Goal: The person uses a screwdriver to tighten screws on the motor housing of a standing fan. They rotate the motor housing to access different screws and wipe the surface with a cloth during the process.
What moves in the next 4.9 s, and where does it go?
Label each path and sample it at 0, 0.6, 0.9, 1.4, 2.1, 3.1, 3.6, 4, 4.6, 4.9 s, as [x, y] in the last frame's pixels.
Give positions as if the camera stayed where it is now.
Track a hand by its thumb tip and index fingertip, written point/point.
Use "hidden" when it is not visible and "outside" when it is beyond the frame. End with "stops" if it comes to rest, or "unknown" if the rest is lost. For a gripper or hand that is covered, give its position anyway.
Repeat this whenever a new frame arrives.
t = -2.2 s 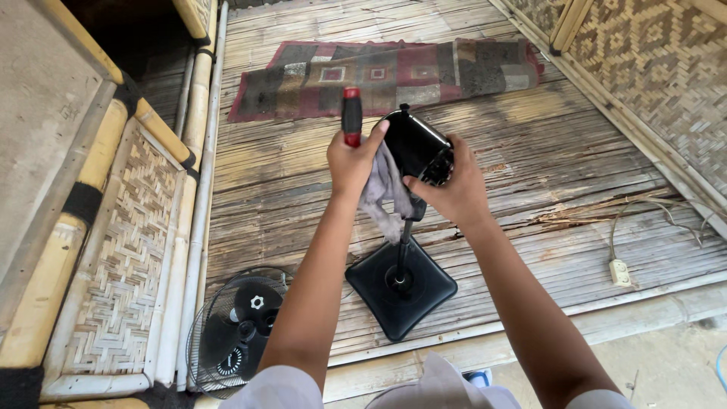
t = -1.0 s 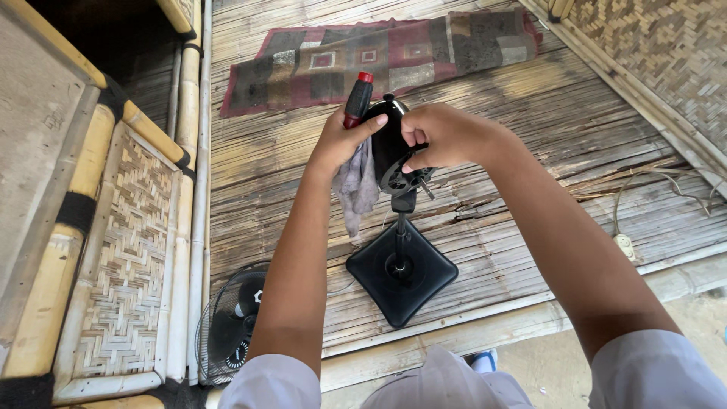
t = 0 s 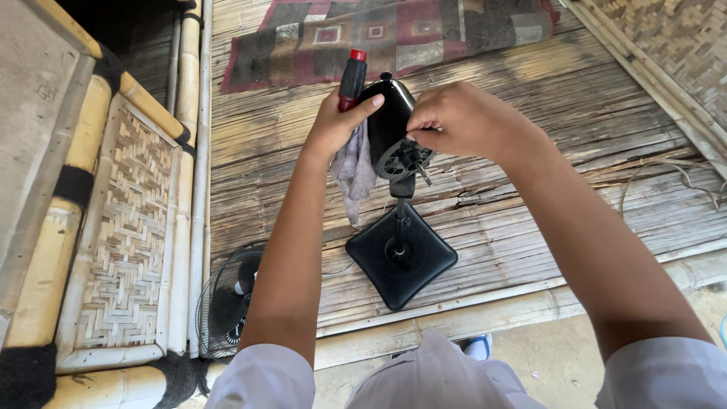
red and black screwdriver: [351, 82] [348, 84] [348, 87] [348, 86] [353, 85] [320, 221] [383, 270] [442, 256] [389, 177] [375, 180]
light grey cloth: [354, 170] [352, 172] [352, 174] [352, 175] [351, 176] [375, 270] [415, 316] [431, 326] [296, 193] [297, 211]
left hand: [379, 100]/[372, 97] [378, 101]/[371, 99] [376, 103]/[370, 100] [377, 103]/[366, 105] [381, 103]/[373, 105] [341, 217]/[344, 225] [403, 268]/[394, 261] [421, 281]/[412, 273] [319, 124]/[267, 101] [336, 136]/[291, 126]
right hand: [414, 137]/[411, 134] [416, 130]/[420, 135] [414, 136]/[424, 137] [419, 140]/[433, 135] [415, 152]/[415, 138] [398, 271]/[393, 244] [428, 291]/[417, 256] [456, 241]/[452, 234] [375, 190]/[378, 169] [359, 186]/[369, 165]

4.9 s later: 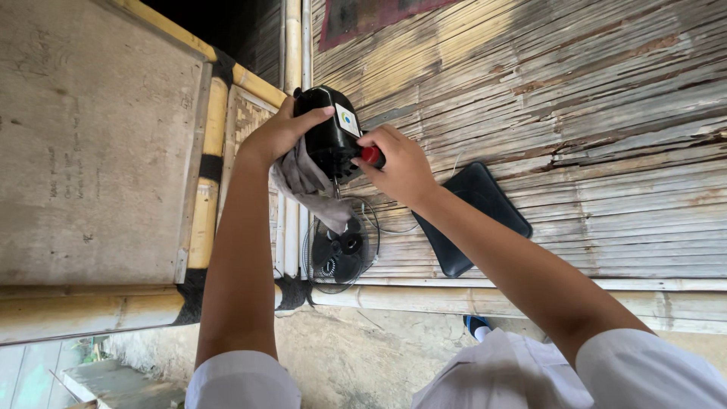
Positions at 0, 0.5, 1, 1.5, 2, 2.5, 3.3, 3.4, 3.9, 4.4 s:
red and black screwdriver: [371, 156] [373, 154] [385, 145] [386, 186] [430, 152] [437, 171] [436, 166] [442, 171] [495, 136] [510, 136]
light grey cloth: [308, 185] [317, 188] [320, 188] [339, 190] [379, 164] [390, 149] [409, 158] [410, 155] [418, 187] [407, 175]
black standing fan without blades: [333, 139] [335, 141] [336, 145] [347, 134] [362, 102] [341, 90] [368, 84] [370, 89] [403, 96] [421, 98]
left hand: [329, 111]/[310, 98] [338, 116]/[316, 101] [336, 112]/[305, 104] [319, 102]/[327, 99] [344, 74]/[394, 80] [352, 61]/[407, 67] [438, 137]/[448, 109] [437, 134]/[447, 115] [454, 134]/[443, 115] [447, 152]/[448, 120]
right hand: [356, 163]/[361, 142] [352, 174]/[368, 149] [357, 167]/[381, 146] [355, 185]/[364, 196] [398, 146]/[408, 155] [413, 129]/[423, 141] [409, 146]/[420, 156] [414, 149]/[426, 159] [497, 67]/[501, 86] [519, 62]/[521, 81]

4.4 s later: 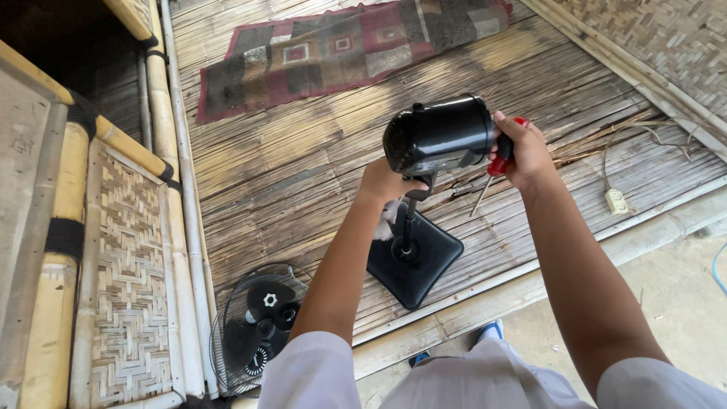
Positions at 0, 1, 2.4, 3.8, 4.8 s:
red and black screwdriver: [500, 161] [504, 157] [481, 165] [447, 184] [571, 146]
light grey cloth: [387, 219] [389, 205] [391, 214] [386, 221] [372, 201]
black standing fan without blades: [438, 140] [413, 133] [419, 139] [420, 135] [408, 135]
left hand: [425, 191]/[415, 168] [399, 160]/[370, 117] [411, 177]/[378, 120] [415, 174]/[372, 118] [389, 161]/[357, 105]
right hand: [499, 113]/[501, 125] [468, 155]/[486, 132] [457, 160]/[465, 140] [400, 199]/[429, 199] [557, 124]/[557, 125]

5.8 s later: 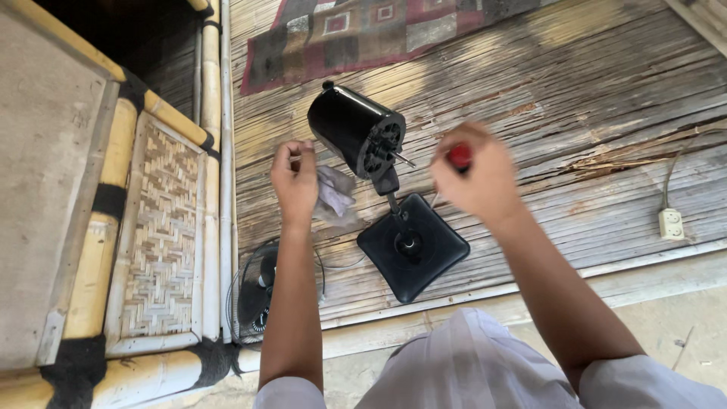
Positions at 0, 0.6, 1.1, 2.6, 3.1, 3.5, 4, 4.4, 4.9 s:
red and black screwdriver: [457, 160] [493, 139] [439, 183] [415, 170] [408, 169] [403, 170] [399, 172] [394, 169] [439, 180]
light grey cloth: [333, 190] [371, 222] [367, 218] [330, 179] [329, 184] [327, 179] [327, 182] [328, 179] [326, 175]
left hand: [315, 143]/[313, 148] [368, 168]/[350, 158] [367, 172]/[343, 164] [355, 104]/[312, 91] [356, 107]/[331, 122] [355, 108]/[331, 124] [355, 109]/[334, 122] [356, 108]/[334, 117] [355, 101]/[334, 115]
right hand: [442, 161]/[444, 150] [505, 131]/[497, 124] [447, 204]/[441, 172] [406, 181]/[413, 165] [401, 179]/[409, 169] [396, 177]/[405, 165] [395, 181]/[402, 166] [388, 178]/[399, 162] [428, 191]/[439, 185]

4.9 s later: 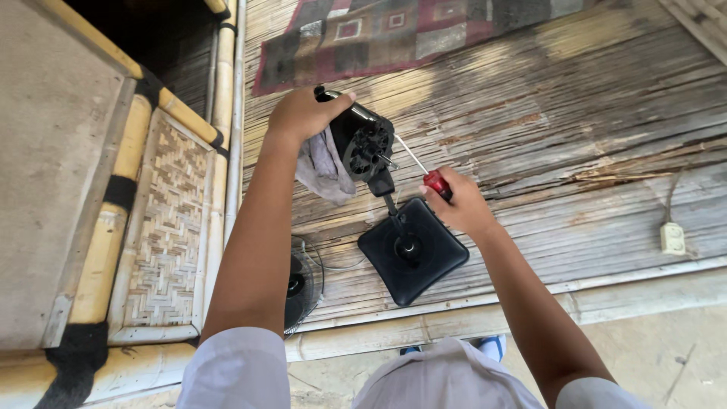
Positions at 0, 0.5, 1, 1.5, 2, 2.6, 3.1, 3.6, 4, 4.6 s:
red and black screwdriver: [432, 180] [426, 170] [410, 165] [411, 167] [409, 176] [412, 173] [403, 176] [400, 175] [458, 147] [400, 134]
light grey cloth: [323, 170] [338, 164] [336, 161] [334, 156] [330, 158] [334, 156] [333, 156] [329, 155] [338, 159] [350, 182]
black standing fan without blades: [362, 141] [371, 133] [370, 136] [371, 134] [372, 138] [381, 138] [380, 140] [375, 138] [386, 140] [387, 153]
left hand: [352, 100]/[333, 113] [350, 88]/[328, 96] [349, 81]/[329, 87] [354, 81]/[336, 87] [354, 79]/[336, 86] [359, 80]/[340, 88] [360, 80]/[343, 90] [357, 80]/[339, 93] [359, 90]/[342, 105] [363, 110]/[342, 117]
right hand: [420, 190]/[432, 184] [416, 179]/[428, 177] [400, 176]/[409, 176] [401, 182]/[402, 180] [398, 185]/[402, 187] [401, 185]/[403, 189] [393, 184]/[398, 185] [391, 184]/[397, 186] [429, 159]/[437, 151] [389, 159]/[395, 128]

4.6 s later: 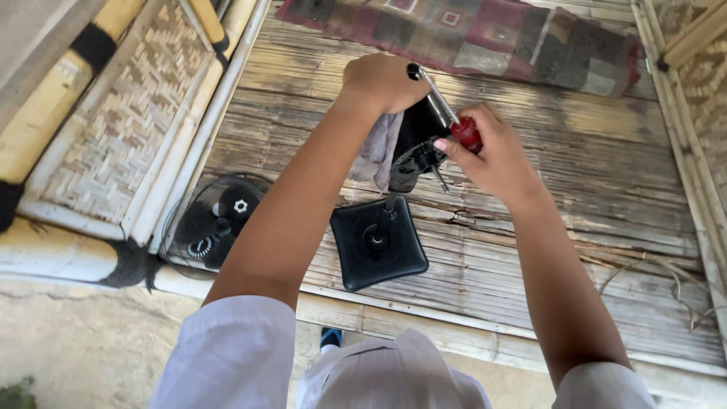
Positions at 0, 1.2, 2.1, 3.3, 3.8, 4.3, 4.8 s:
red and black screwdriver: [460, 127] [477, 123] [465, 280] [453, 299] [465, 275] [458, 229] [459, 223]
light grey cloth: [378, 150] [373, 163] [421, 201] [384, 285] [426, 221] [400, 201] [397, 203]
black standing fan without blades: [418, 136] [427, 135] [415, 118] [381, 123] [357, 129] [325, 161] [320, 150]
left hand: [430, 82]/[401, 79] [428, 85]/[402, 86] [438, 169]/[417, 154] [392, 239]/[386, 252] [428, 196]/[419, 193] [385, 175]/[387, 182] [381, 175]/[378, 178]
right hand: [436, 147]/[458, 119] [456, 142]/[469, 133] [464, 264]/[462, 268] [446, 295]/[445, 296] [460, 272]/[460, 274] [457, 234]/[463, 223] [458, 228]/[462, 219]

